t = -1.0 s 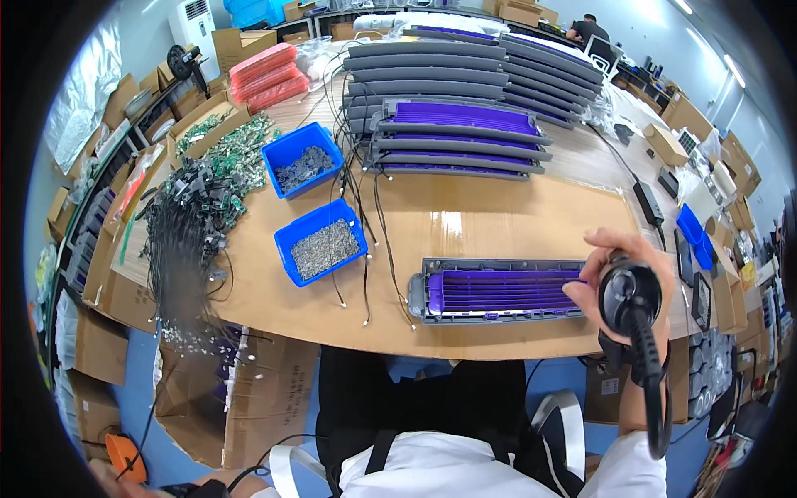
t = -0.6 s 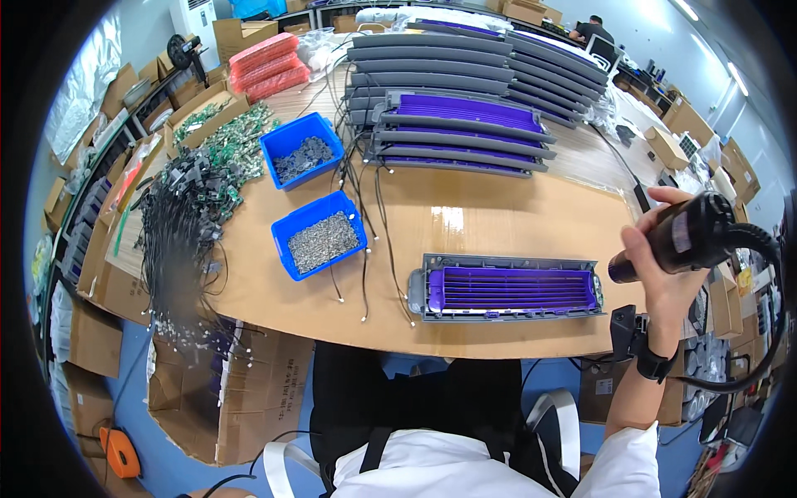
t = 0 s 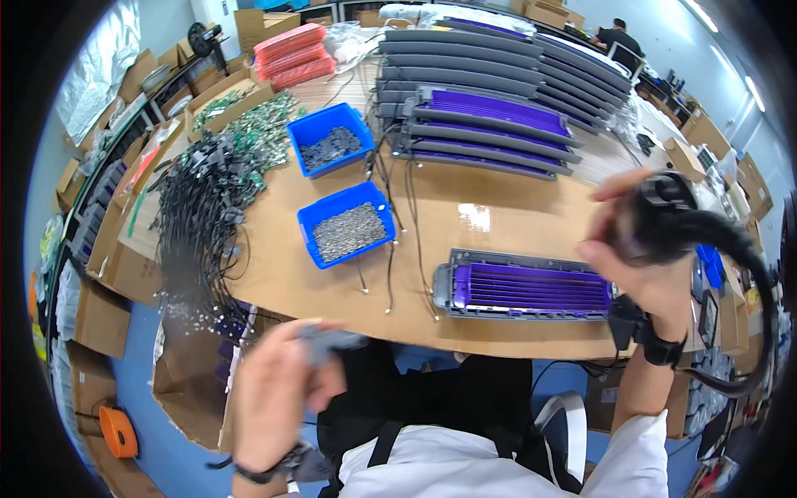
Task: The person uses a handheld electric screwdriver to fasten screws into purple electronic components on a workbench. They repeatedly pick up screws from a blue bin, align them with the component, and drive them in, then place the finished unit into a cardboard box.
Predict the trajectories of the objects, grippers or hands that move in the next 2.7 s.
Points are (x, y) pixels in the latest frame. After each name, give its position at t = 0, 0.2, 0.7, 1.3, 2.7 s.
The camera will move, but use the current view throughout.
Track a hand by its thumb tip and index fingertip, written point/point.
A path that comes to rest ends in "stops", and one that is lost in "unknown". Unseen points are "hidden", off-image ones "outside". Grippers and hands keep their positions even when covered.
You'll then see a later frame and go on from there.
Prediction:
black electric screwdriver: (650, 219) (528, 229) (479, 227) (458, 240) (469, 245)
small gray module with black wire: (326, 341) (448, 278) (460, 264) (449, 271) (457, 279)
left hand: (298, 337)/(330, 323) (430, 275)/(452, 271) (445, 256)/(466, 265) (439, 298)/(444, 284) (460, 293)/(455, 262)
right hand: (583, 251)/(596, 197) (509, 274)/(515, 205) (496, 253)/(484, 210) (479, 256)/(471, 229) (481, 263)/(474, 231)

